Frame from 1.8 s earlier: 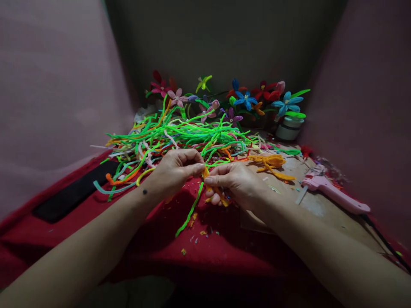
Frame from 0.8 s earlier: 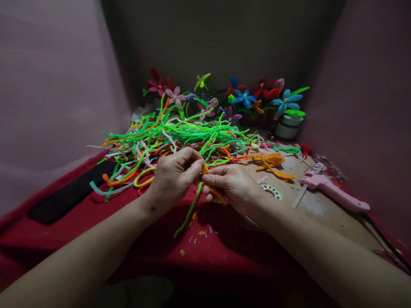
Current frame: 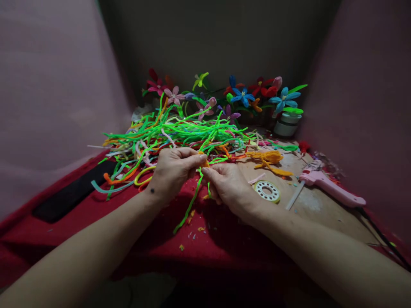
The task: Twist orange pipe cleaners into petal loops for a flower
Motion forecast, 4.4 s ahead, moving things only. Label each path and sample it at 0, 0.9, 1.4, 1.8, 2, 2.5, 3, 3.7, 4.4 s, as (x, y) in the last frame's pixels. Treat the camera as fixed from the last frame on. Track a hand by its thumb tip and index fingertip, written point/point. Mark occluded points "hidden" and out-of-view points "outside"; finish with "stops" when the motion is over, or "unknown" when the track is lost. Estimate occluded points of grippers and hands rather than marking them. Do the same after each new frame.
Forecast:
orange pipe cleaner: (205, 165) (196, 158) (213, 168) (219, 159) (222, 158) (225, 158) (221, 156) (215, 156) (216, 161)
left hand: (207, 157)/(205, 164) (198, 143)/(194, 149) (217, 150)/(214, 154) (220, 166)/(218, 172) (223, 170)/(217, 178) (214, 161)/(216, 159) (214, 167)/(222, 165) (215, 167)/(211, 174) (217, 173)/(216, 175)
right hand: (201, 168)/(207, 184) (196, 170)/(201, 182) (208, 163)/(212, 166) (214, 153)/(220, 158) (217, 153)/(224, 159) (223, 151)/(228, 152) (220, 157)/(224, 159) (214, 164)/(214, 163) (217, 170)/(215, 167)

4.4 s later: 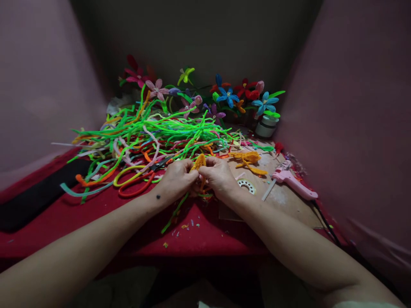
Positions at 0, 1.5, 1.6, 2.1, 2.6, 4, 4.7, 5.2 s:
left hand: (201, 174)/(199, 176) (196, 171)/(200, 164) (197, 172)/(200, 168) (199, 176)/(205, 177) (197, 169)/(191, 176) (202, 176)/(197, 158) (201, 172)/(198, 171) (202, 171)/(198, 180)
right hand: (200, 171)/(198, 168) (200, 160)/(204, 160) (200, 160)/(205, 160) (199, 160)/(205, 161) (197, 161)/(202, 163) (193, 164)/(197, 172) (196, 163)/(199, 168) (196, 161)/(199, 165)

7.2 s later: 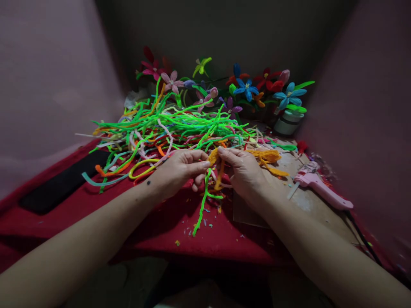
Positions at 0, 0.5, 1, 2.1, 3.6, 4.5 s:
orange pipe cleaner: (215, 157) (207, 145) (210, 150) (213, 164) (213, 161) (211, 160)
left hand: (213, 164)/(212, 168) (207, 160)/(204, 160) (212, 167)/(210, 165) (212, 167)/(216, 170) (213, 173)/(208, 178) (210, 172)/(204, 178)
right hand: (218, 149)/(218, 157) (209, 161)/(215, 164) (214, 157)/(218, 161) (215, 151)/(217, 157) (216, 149)/(215, 160) (213, 157)/(216, 153)

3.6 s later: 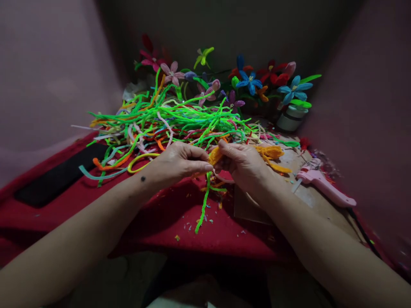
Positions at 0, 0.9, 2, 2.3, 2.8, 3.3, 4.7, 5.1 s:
orange pipe cleaner: (215, 156) (213, 154) (213, 157) (215, 158) (214, 148) (217, 149) stops
left hand: (214, 168)/(209, 173) (212, 167)/(205, 173) (212, 165)/(209, 172) (216, 163)/(212, 169) (213, 158)/(216, 147) (215, 158)/(216, 149) (209, 157)/(213, 157) (212, 157)/(214, 157)
right hand: (218, 143)/(216, 155) (215, 151)/(218, 147) (214, 149)/(213, 152) (217, 148)/(219, 155) (212, 152)/(217, 158) (214, 151)/(217, 156) (217, 158)/(214, 158) (218, 157)/(217, 160)

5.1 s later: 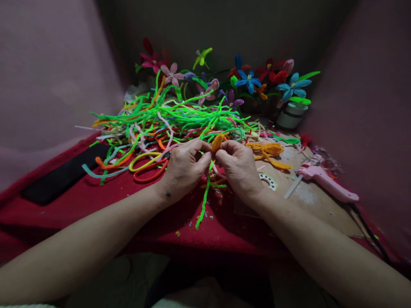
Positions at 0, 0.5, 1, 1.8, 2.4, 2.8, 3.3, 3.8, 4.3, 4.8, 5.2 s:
orange pipe cleaner: (218, 144) (212, 142) (206, 145) (208, 151) (208, 147) (215, 143) (225, 139) (225, 142) (226, 140) (224, 138) (221, 140)
left hand: (210, 154)/(213, 153) (211, 153)/(211, 155) (217, 150)/(211, 155) (210, 147)/(207, 151) (215, 149)/(213, 153) (202, 129)/(204, 135) (222, 157)/(215, 164) (218, 158)/(213, 164) (222, 160)/(217, 169) (217, 149)/(214, 163) (217, 153)/(211, 154)
right hand: (217, 153)/(216, 156) (214, 151)/(214, 154) (212, 156)/(211, 161) (202, 159)/(210, 169) (203, 157)/(211, 167) (209, 147)/(212, 154) (216, 142)/(221, 146) (213, 145)/(220, 148) (214, 144)/(218, 148) (217, 143)/(219, 146) (213, 146)/(219, 153)

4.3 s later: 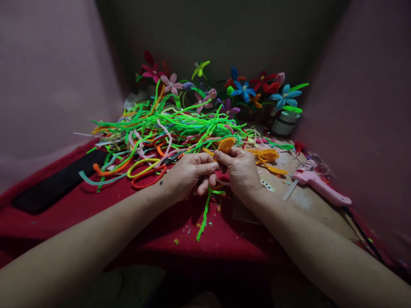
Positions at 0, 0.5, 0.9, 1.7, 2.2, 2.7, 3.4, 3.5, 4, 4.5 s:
orange pipe cleaner: (224, 146) (222, 145) (219, 147) (218, 151) (218, 153) (218, 153) (213, 156) (213, 156) (216, 149) (217, 150)
left hand: (221, 166)/(216, 175) (216, 156)/(213, 169) (215, 159)/(210, 160) (216, 161)/(211, 163) (210, 162)/(207, 167) (213, 158)/(208, 165) (215, 161)/(209, 169) (217, 163)/(208, 173) (212, 157)/(210, 164) (211, 155)/(209, 159)
right hand: (213, 151)/(216, 154) (215, 150)/(218, 153) (211, 152)/(217, 159) (211, 155)/(212, 159) (212, 159)/(215, 166) (212, 158)/(214, 165) (215, 147)/(216, 159) (214, 148)/(216, 160) (211, 151)/(210, 154) (209, 156)/(212, 160)

